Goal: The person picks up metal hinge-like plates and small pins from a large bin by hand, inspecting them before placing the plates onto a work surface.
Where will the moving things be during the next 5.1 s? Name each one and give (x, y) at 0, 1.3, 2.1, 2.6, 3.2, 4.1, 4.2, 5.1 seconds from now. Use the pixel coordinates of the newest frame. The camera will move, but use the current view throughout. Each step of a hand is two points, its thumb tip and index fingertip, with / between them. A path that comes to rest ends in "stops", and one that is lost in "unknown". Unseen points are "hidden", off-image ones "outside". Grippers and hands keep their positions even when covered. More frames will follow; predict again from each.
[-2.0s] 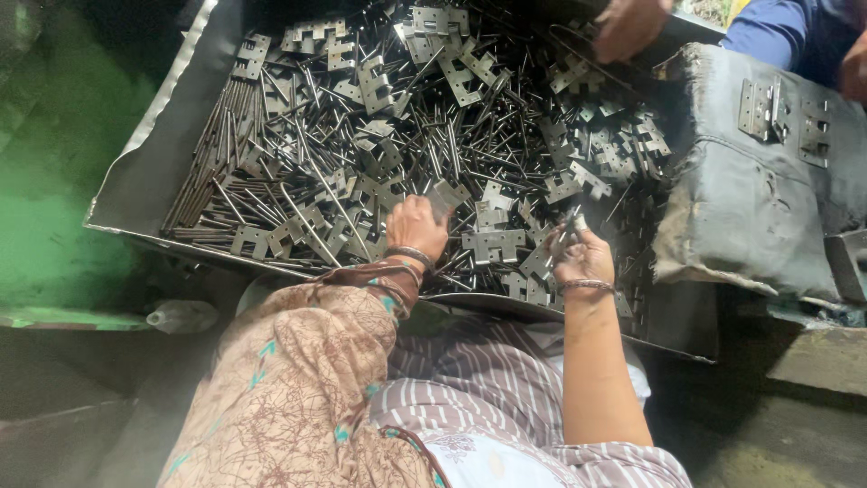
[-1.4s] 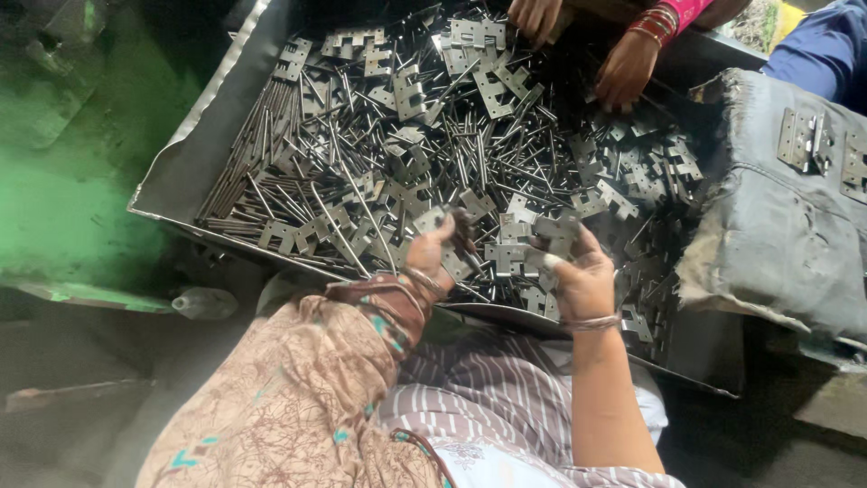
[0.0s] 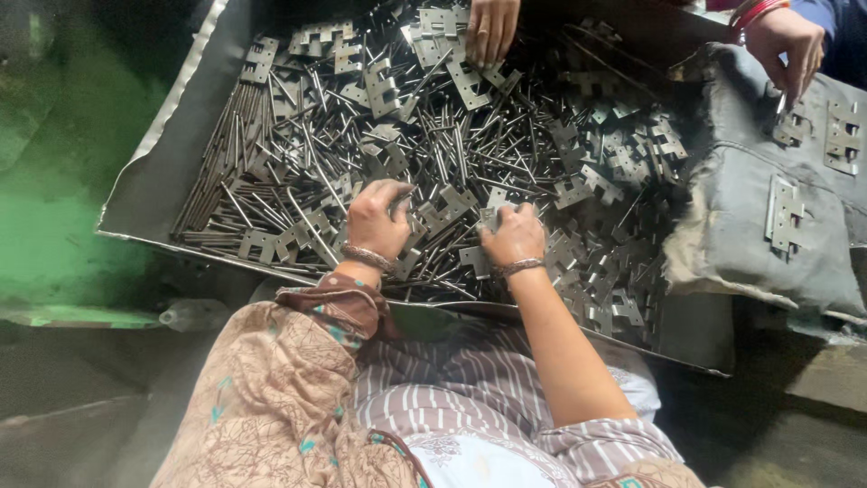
notched steel hinge plate: (497, 207) (539, 235) (806, 203) (824, 221) stops
notched steel hinge plate: (400, 206) (384, 228) (415, 264) (396, 229) (458, 253) (476, 219) (520, 229) (851, 201)
left hand: (399, 205)/(401, 190) (395, 201)/(391, 187) (413, 290)/(414, 251) (412, 216)/(419, 208) (412, 241)/(398, 233) (479, 222)/(497, 227) (477, 233)/(469, 213) (451, 233)/(447, 220)
right hand: (480, 231)/(501, 217) (553, 226)/(549, 214) (778, 230)/(793, 210) (596, 209)/(606, 182) unknown

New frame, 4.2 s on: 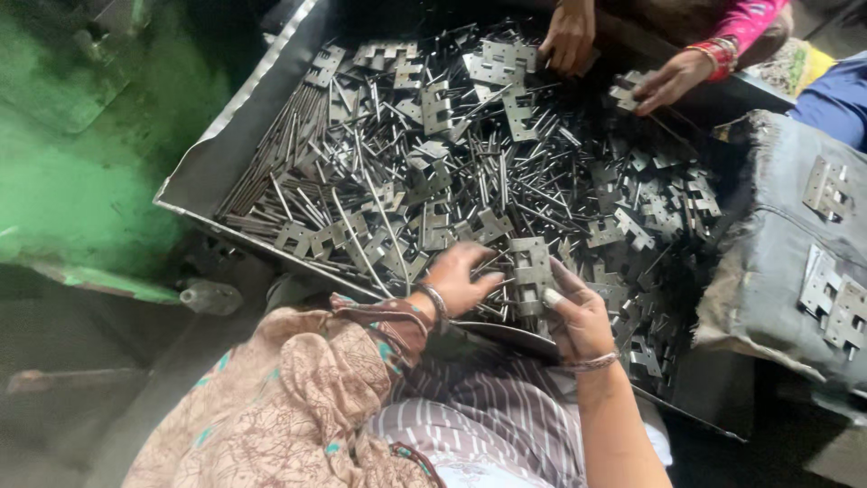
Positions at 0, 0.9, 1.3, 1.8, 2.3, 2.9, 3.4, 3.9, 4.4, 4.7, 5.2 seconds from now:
notched steel hinge plate: (530, 275) (861, 286) (865, 281) (865, 281) (865, 281) (865, 281) hidden hidden hidden hidden hidden
notched steel hinge plate: hidden (488, 260) (437, 196) (449, 265) (429, 233) (472, 276) (594, 229) (838, 245) (858, 286) (858, 286) hidden
notched steel hinge plate: hidden hidden hidden (514, 220) (569, 261) (486, 289) (605, 231) (840, 252) outside outside hidden
left hand: (486, 270)/(480, 249) (460, 266)/(457, 253) (415, 229)/(414, 203) (455, 276)/(441, 267) (432, 267)/(419, 260) (450, 250)/(481, 257) (458, 239)/(445, 205) (576, 487)/outside (618, 434)/(638, 427) (535, 309)/(540, 292) (430, 437)/(461, 395)
right hand: (544, 293)/(545, 256) (856, 295)/outside (591, 239)/(595, 215) (512, 227)/(515, 215) (590, 284)/(592, 275) (495, 312)/(498, 273) (598, 256)/(598, 232) (809, 277)/(838, 255) (681, 307)/(687, 284) outside outside

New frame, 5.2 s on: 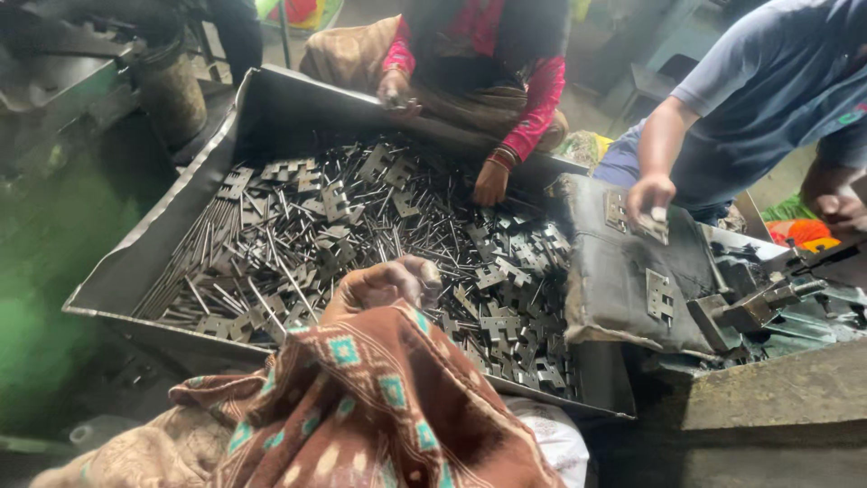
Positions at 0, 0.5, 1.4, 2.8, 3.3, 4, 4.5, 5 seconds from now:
notched steel hinge plate: hidden hidden hidden (483, 305) (486, 311) (506, 291) (482, 282) (472, 278)
notched steel hinge plate: hidden hidden hidden (367, 284) (370, 277) (378, 281) (375, 301) (382, 308)
left hand: (387, 322)/(403, 302) (346, 372)/(368, 341) (331, 457)/(363, 425) (381, 301)/(372, 278) (376, 293)/(378, 279) (381, 300)/(391, 274) (389, 283)/(398, 282) (394, 328)/(376, 314)
right hand: (682, 313)/(657, 288) (669, 261)/(646, 237) (580, 417)/(563, 391) (469, 313)/(475, 300) (483, 323)/(483, 314) (497, 315)/(517, 289) (484, 307)/(486, 283) (492, 303)/(489, 283)

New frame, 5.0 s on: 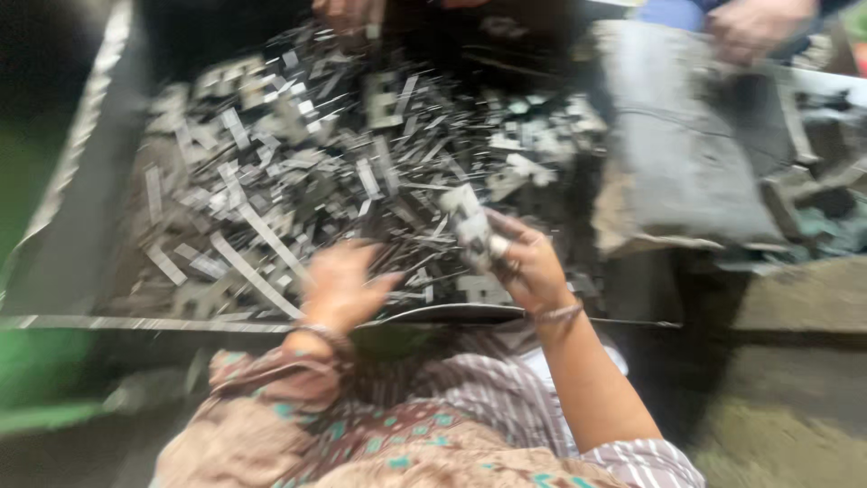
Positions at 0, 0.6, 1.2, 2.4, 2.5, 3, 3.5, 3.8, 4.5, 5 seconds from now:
notched steel hinge plate: (469, 224) (687, 164) (687, 164) hidden hidden hidden hidden hidden hidden hidden
notched steel hinge plate: (368, 255) (357, 238) (314, 199) (405, 255) (402, 255) (485, 206) (620, 195) (695, 189) hidden hidden
notched steel hinge plate: hidden hidden (511, 237) (414, 256) (409, 266) (499, 213) (633, 199) (707, 191) hidden hidden
notched steel hinge plate: hidden hidden hidden hidden hidden hidden (322, 183) (342, 190) (416, 245) (364, 248)
notched steel hinge plate: hidden hidden hidden hidden hidden hidden hidden (509, 242) (448, 185) (448, 199)
left hand: (385, 283)/(362, 265) (353, 259)/(354, 240) (325, 235)/(316, 199) (373, 220)/(412, 227) (385, 215)/(412, 231) (404, 207)/(393, 200) (337, 202)/(312, 191) (359, 199)/(342, 196) (397, 257)/(398, 244) (382, 233)/(387, 226)
right hand: (501, 240)/(495, 210) (611, 182)/(611, 165) (521, 237)/(513, 221) (429, 274)/(415, 232) (424, 284)/(402, 243) (511, 220)/(514, 192) (682, 202)/(707, 171) (520, 255)/(521, 222) (451, 202)/(443, 180) (452, 215)/(448, 197)

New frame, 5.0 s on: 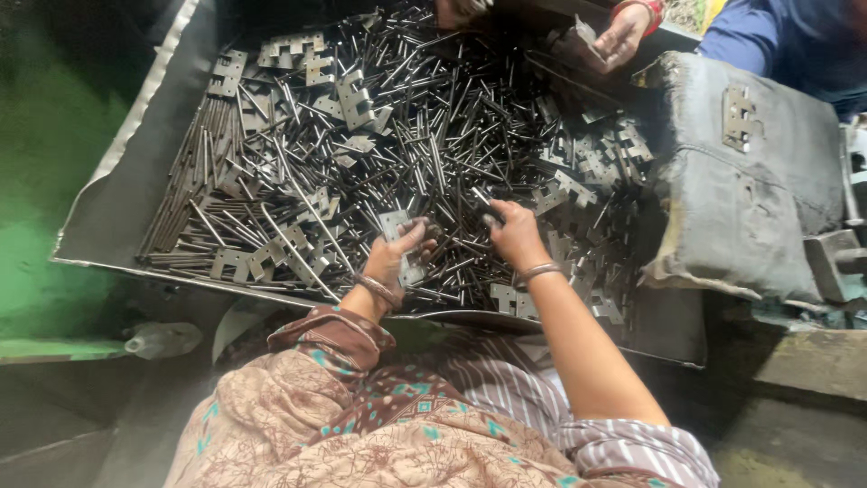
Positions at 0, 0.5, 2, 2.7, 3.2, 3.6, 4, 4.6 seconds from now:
long U-shaped metal rod: (302, 240) (302, 240) (388, 264) (323, 209) (238, 189) (278, 163) (374, 198) (324, 193)
left hand: (421, 231)/(426, 225) (414, 234)/(423, 230) (480, 312)/(446, 255) (281, 203)/(258, 182) (265, 225)/(265, 208) (254, 221)/(251, 202) (250, 214)/(245, 190) (172, 231)/(166, 201)
right hand: (489, 224)/(487, 205) (486, 226)/(486, 203) (485, 262)/(475, 241) (398, 244)/(380, 163) (313, 211)/(281, 138) (361, 184)/(345, 136) (479, 217)/(443, 175) (415, 232)/(407, 172)

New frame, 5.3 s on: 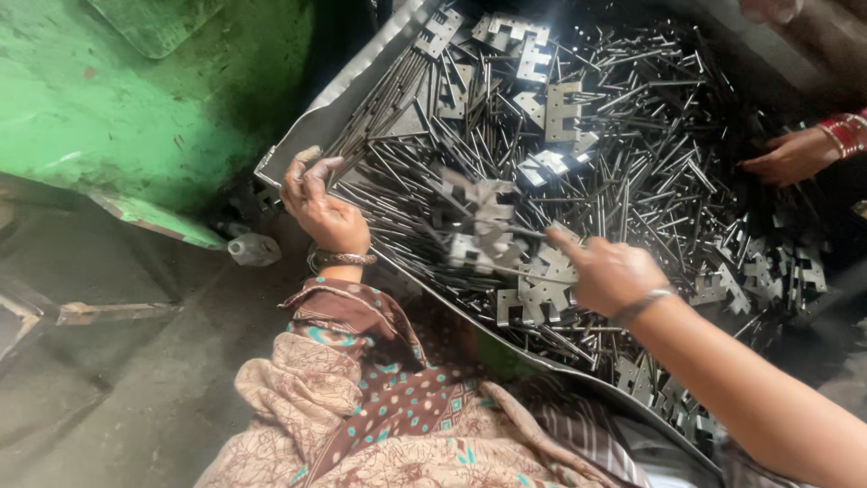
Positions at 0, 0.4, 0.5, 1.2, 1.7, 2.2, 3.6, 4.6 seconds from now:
long U-shaped metal rod: (508, 244) (612, 291) (626, 302) (453, 227) (387, 219) (574, 157) (413, 153) (609, 238)
left hand: (325, 193)/(336, 159) (319, 190)/(330, 157) (321, 188)/(331, 157) (323, 192)/(339, 168) (323, 200)/(321, 166) (326, 197)/(325, 164) (336, 199)/(352, 173) (341, 190)/(356, 172)
right hand: (590, 278)/(555, 225) (680, 370)/(670, 295) (679, 381)/(685, 314) (503, 298)/(508, 273) (437, 287)/(445, 261) (539, 269)/(564, 237) (456, 197)/(468, 162) (629, 302)/(663, 279)

